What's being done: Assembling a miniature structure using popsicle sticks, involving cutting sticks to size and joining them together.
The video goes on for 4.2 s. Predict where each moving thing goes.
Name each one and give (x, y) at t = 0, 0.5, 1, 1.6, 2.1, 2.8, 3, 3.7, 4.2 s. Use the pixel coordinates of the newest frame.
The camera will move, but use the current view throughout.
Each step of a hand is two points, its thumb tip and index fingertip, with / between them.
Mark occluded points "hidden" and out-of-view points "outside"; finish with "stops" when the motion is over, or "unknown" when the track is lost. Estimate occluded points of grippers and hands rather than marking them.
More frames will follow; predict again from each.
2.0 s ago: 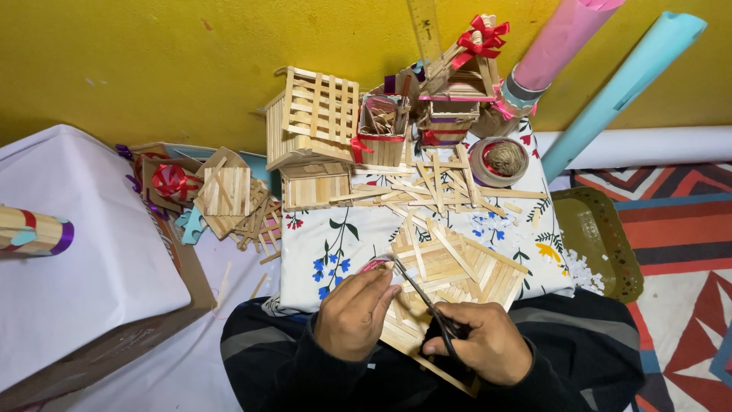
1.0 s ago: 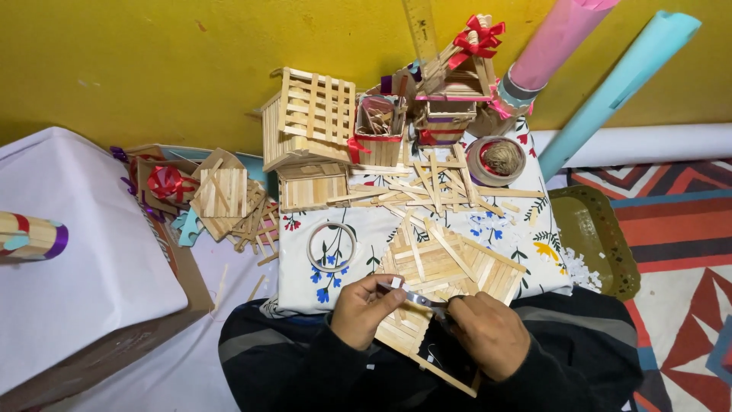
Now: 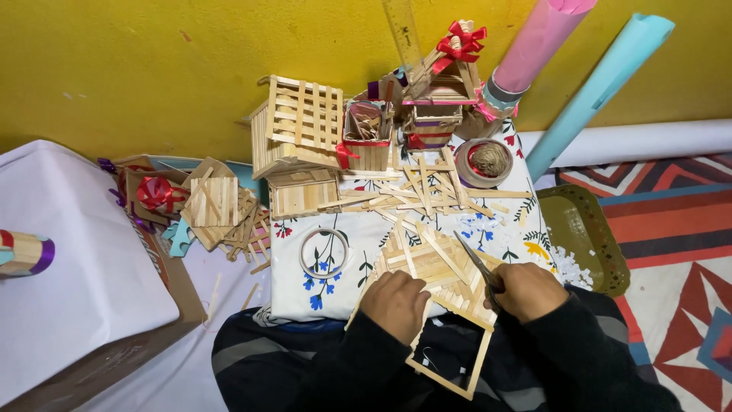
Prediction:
black-handled scissors: (485, 272) (483, 272) (460, 259) stops
single popsicle stick: (444, 255) (444, 255) (435, 245) (430, 250) (439, 247) (446, 282) (448, 282) (449, 286) (451, 299)
left hand: (424, 291)/(421, 288) (462, 257)/(437, 232) (451, 283)/(436, 250) (443, 281)/(430, 256) (439, 269)/(432, 244) (436, 284)/(443, 267) (439, 286)/(447, 272) (442, 294)/(455, 283) (444, 300)/(455, 307)
right hand: (494, 301)/(500, 297) (484, 245)/(480, 240) (472, 249)/(474, 238) (450, 245)/(453, 245) (478, 237)/(477, 233) (467, 281)/(477, 245) (463, 281)/(474, 256) (460, 288)/(471, 267) (476, 294)/(455, 274)

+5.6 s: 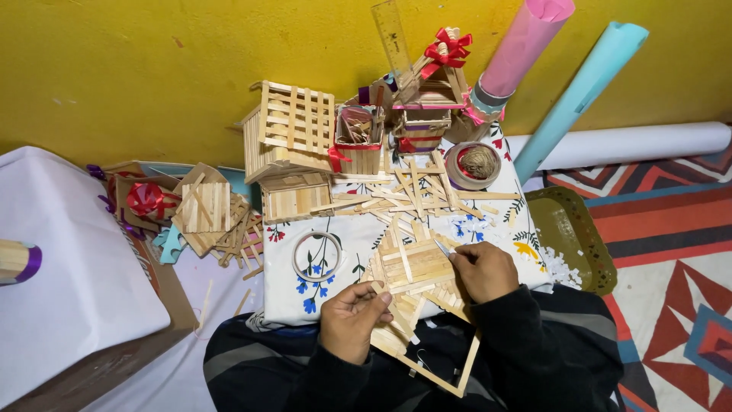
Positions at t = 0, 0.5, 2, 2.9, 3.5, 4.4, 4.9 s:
single popsicle stick: (396, 317) (394, 323) (404, 327) (421, 334) (417, 351) (417, 340) (423, 323)
left hand: (386, 299)/(380, 289) (395, 304)/(391, 287) (415, 312)/(413, 299) (429, 322)/(422, 303) (425, 328)/(430, 318) (429, 331)/(430, 312) (432, 330)/(435, 313)
right hand: (456, 258)/(461, 258) (457, 249)/(460, 251) (420, 301)/(419, 303) (431, 293)/(427, 306) (434, 308)/(428, 310) (435, 321)/(430, 313) (442, 319)/(438, 321)

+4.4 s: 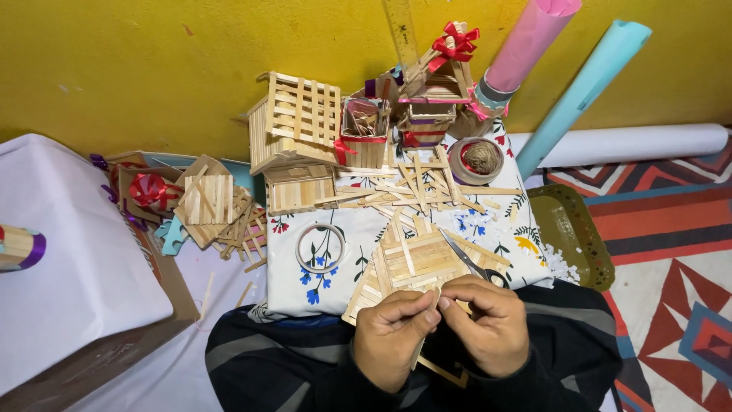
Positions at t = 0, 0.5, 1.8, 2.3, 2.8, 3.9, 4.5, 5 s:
single popsicle stick: (424, 326) (430, 309) (426, 310) (428, 312) (417, 320) (389, 297) (392, 303) (395, 303)
left hand: (436, 317)/(437, 299) (440, 315)/(443, 299) (438, 312)/(438, 297) (439, 318)/(442, 301) (417, 296)/(416, 281) (400, 296)/(401, 288) (426, 313)/(423, 299) (432, 307)/(425, 302)
right hand: (443, 308)/(438, 300) (449, 306)/(445, 308) (450, 298)/(441, 298) (450, 294)/(445, 297) (481, 222)/(482, 242) (428, 308)/(430, 292) (446, 319)/(446, 302) (448, 319)/(442, 310)

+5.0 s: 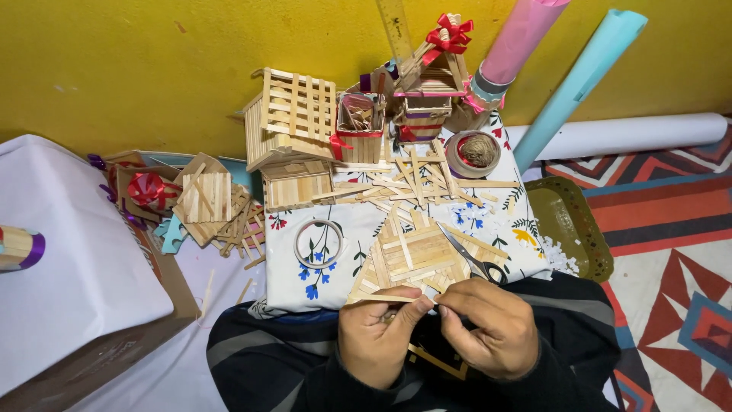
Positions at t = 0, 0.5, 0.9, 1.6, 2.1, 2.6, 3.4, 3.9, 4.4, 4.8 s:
single popsicle stick: (391, 299) (409, 307) (394, 295) (402, 306) (383, 277) (405, 289) (454, 260) (424, 253) (409, 249) (399, 251)
house-shaped popsicle stick panel: (417, 254) (417, 254) (417, 254) (417, 254) (417, 254) (417, 254) (420, 251) (408, 258) (398, 261) (395, 261)
left hand: (428, 302)/(420, 297) (432, 308)/(424, 303) (425, 306)/(424, 297) (430, 311)/(426, 302) (406, 287)/(407, 277) (420, 300)/(409, 317) (402, 254)/(377, 219) (395, 259)/(374, 200) (382, 219)/(384, 219) (392, 230)/(387, 218)
right hand: (444, 314)/(438, 305) (434, 318)/(435, 307) (441, 314)/(439, 307) (435, 315)/(439, 305) (491, 241)/(490, 242) (451, 250)/(449, 251) (455, 259)/(454, 258) (425, 251)/(428, 237) (409, 251)/(410, 243) (408, 244)/(406, 236)

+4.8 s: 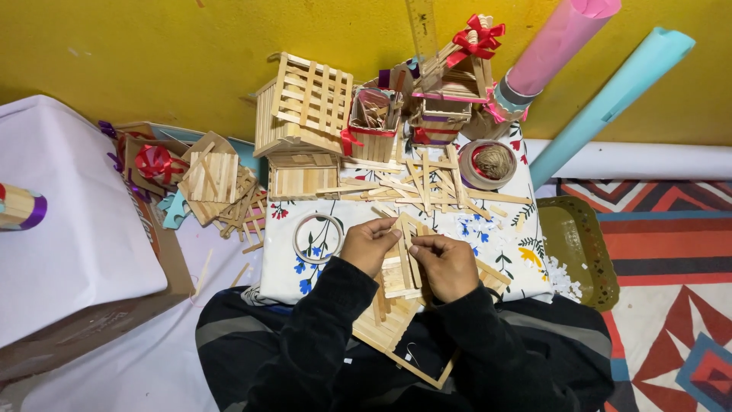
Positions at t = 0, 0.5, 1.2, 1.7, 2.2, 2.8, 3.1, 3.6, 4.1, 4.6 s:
house-shaped popsicle stick panel: (399, 270) (397, 271) (397, 273) (397, 273) (397, 272) (398, 273) (409, 272) (413, 267) (396, 274) (395, 274)
right hand: (414, 252)/(413, 243) (411, 254)/(409, 244) (412, 252)/(411, 243) (413, 254)/(413, 245) (413, 251)/(413, 243) (412, 251)/(412, 238) (433, 251)/(433, 242) (407, 286)/(418, 274) (408, 263)/(410, 255) (408, 241)/(407, 229)

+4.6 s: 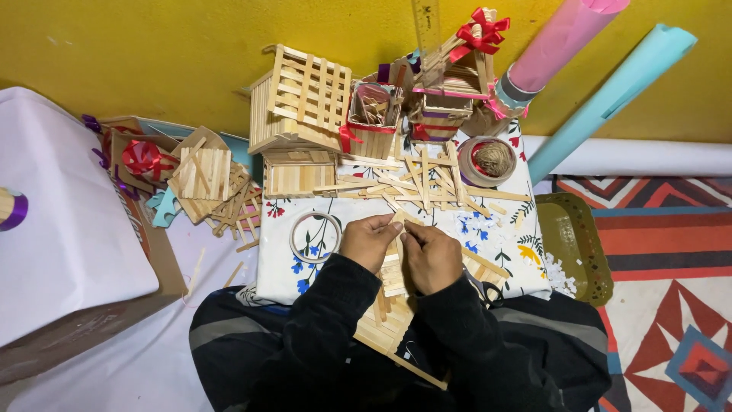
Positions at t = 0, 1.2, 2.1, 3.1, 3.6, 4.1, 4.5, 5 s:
house-shaped popsicle stick panel: (395, 270) (393, 271) (391, 270) (393, 270) (391, 272) (393, 271) (415, 268) (417, 265)
left hand: (398, 227)/(392, 217) (398, 228)/(394, 218) (399, 220)/(398, 219) (397, 218)/(406, 224) (394, 220)/(401, 225) (391, 220)/(400, 222) (389, 221)/(393, 221) (399, 235)/(388, 209)
right hand: (407, 237)/(406, 225) (404, 240)/(402, 228) (404, 241)/(401, 229) (408, 237)/(403, 229) (404, 237)/(397, 234) (406, 248)/(420, 220) (414, 292)/(421, 286) (409, 290)/(414, 288)

